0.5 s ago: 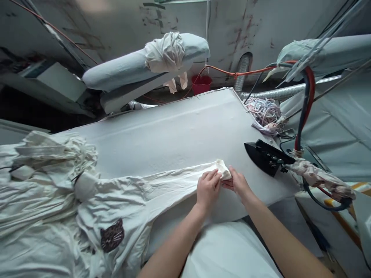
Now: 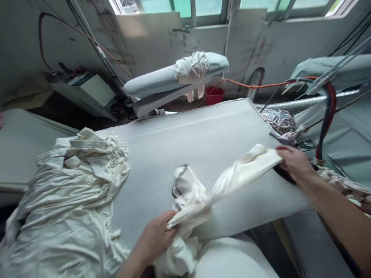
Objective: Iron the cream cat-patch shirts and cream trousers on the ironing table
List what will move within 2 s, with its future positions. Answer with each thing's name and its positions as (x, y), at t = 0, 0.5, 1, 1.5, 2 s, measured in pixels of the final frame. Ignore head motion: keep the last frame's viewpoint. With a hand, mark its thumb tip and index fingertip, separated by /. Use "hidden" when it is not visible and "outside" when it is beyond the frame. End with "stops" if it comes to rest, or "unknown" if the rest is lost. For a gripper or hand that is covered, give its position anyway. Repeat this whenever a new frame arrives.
cream cat-patch shirt: (191, 210) (135, 207) (167, 215) (165, 225) (154, 228)
black steam iron: (287, 171) (287, 171) (287, 171) (267, 182) (247, 192)
left hand: (171, 220)/(176, 217) (133, 227)/(134, 222) (190, 190)/(191, 184) (173, 189)/(171, 195) (171, 193)/(172, 193)
right hand: (277, 149)/(272, 150) (228, 160)/(226, 157) (219, 186)/(214, 180) unknown

